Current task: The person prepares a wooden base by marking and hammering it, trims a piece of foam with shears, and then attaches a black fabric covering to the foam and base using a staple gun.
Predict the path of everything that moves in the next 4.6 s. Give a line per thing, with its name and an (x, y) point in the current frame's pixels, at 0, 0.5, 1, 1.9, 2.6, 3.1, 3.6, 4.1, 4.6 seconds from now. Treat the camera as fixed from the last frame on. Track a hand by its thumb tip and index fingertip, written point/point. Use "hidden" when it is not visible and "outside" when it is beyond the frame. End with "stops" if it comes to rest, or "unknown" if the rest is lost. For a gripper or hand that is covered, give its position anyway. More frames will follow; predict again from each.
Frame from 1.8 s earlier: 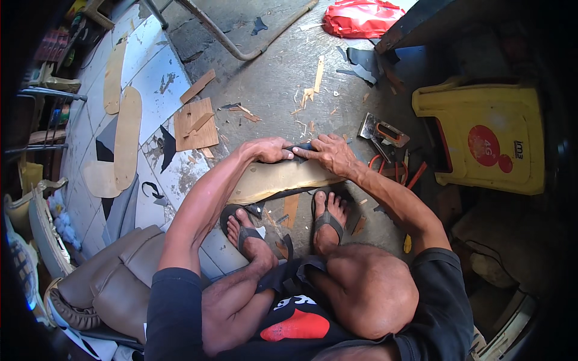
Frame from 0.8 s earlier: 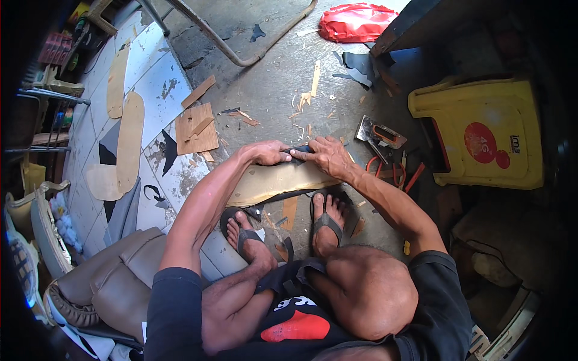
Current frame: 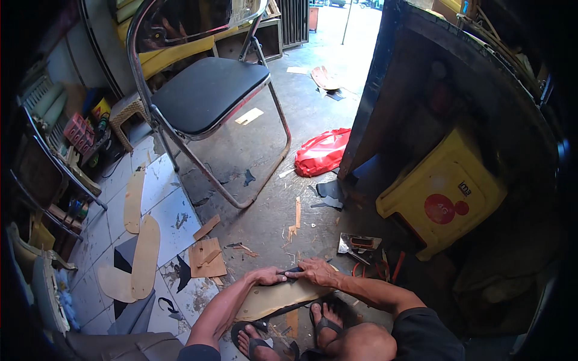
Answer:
wooden base with foam and black fabric cover: (282, 293) (281, 295) (302, 268) (322, 281) (317, 282) (316, 280) (283, 255) (284, 316) (279, 337)
metal staple gun: (359, 245) (359, 245) (359, 245) (343, 272) (331, 278) (339, 286) (358, 317) stops
left hand: (287, 280)/(287, 280) (287, 282)/(288, 280) (302, 252)/(299, 250) (322, 265)/(320, 264) (312, 274)/(316, 265) (310, 273)/(314, 263) (288, 300)/(311, 275) (248, 272)/(232, 227) (252, 285)/(239, 263)
right hand: (305, 275)/(286, 274) (311, 282)/(298, 273) (356, 257)/(363, 237) (342, 284)/(348, 280) (330, 288)/(335, 282) (341, 297)/(343, 287) (364, 235)/(350, 209) (302, 286)/(286, 260) (292, 291)/(291, 283)

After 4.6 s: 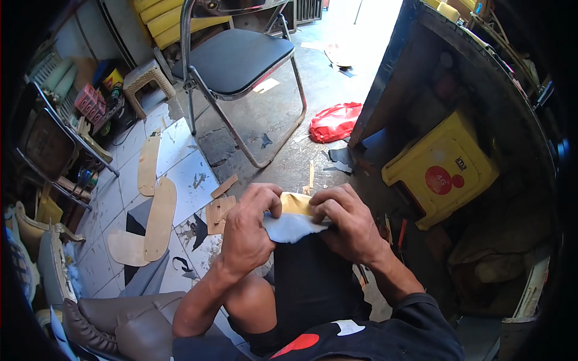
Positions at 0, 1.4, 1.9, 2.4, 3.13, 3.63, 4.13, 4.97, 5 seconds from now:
wooden base with foam and black fabric cover: (312, 266) (324, 283) (328, 269) (328, 278) (332, 283) (331, 275) (334, 278) (328, 298) (329, 300)
left hand: (289, 219)/(282, 196) (283, 228)/(295, 207) (299, 200)/(293, 207) (291, 209)/(292, 235) (287, 227)/(280, 213) (309, 238)/(302, 212) (315, 241)/(311, 210) (320, 273)/(319, 252) (320, 280)/(319, 257)
right hand: (321, 227)/(324, 214) (320, 219)/(328, 212) (313, 196)/(329, 204) (307, 216)/(312, 240) (307, 225)/(312, 247) (315, 211)/(311, 233) (318, 234)/(315, 208) (308, 252)/(305, 236) (311, 260)/(307, 244)

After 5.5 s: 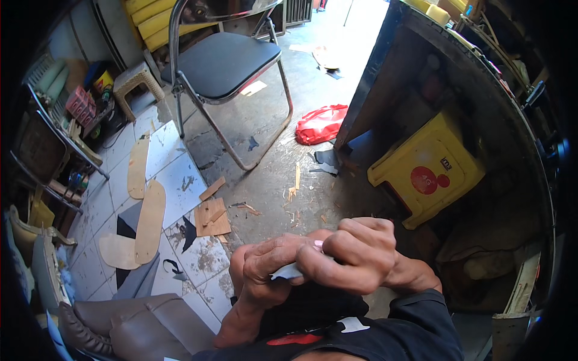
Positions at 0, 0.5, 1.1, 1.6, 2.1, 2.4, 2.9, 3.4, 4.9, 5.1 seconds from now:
wooden base with foam and black fabric cover: (312, 302) (316, 279) (314, 275) (319, 286) (299, 273) (303, 279) (296, 289) (348, 152) (275, 228) (277, 228)
metal staple gun: (364, 262) (364, 262) (364, 262) (364, 262) (364, 262) (364, 262) (364, 262) (364, 262) (371, 244) (368, 249)
left hand: (309, 272)/(308, 256) (288, 259)/(289, 250) (306, 252)/(292, 251) (311, 269)/(299, 227) (279, 227)/(272, 213) (275, 232)/(272, 224) (293, 254)/(279, 231) (352, 188)/(372, 166) (321, 266)/(316, 268) (324, 265)/(319, 267)
right hand: (309, 257)/(303, 250) (280, 226)/(283, 227) (271, 214)/(263, 234) (267, 232)/(264, 245) (291, 227)/(287, 203) (285, 243)/(285, 226) (287, 236)/(294, 228) (357, 235)/(365, 224) (377, 259)/(371, 252) (361, 258)/(368, 251)

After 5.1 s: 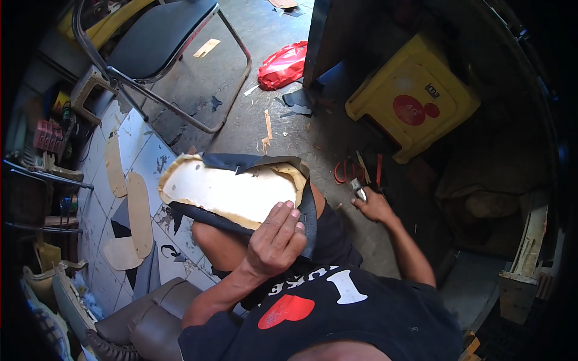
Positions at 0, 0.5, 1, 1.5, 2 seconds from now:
wooden base with foam and black fabric cover: (239, 194) (186, 106) (260, 210) (251, 234) (244, 241)
metal staple gun: (359, 190) (356, 225) stops
left hand: (300, 226)/(295, 229) (82, 212)/(80, 174) (221, 277)/(189, 237) (233, 180)/(205, 148) (226, 175)/(217, 142)
right hand: (353, 202)/(361, 193) (332, 157)/(333, 137) (268, 162)/(264, 130) (260, 171)/(240, 127) (249, 167)/(241, 142)

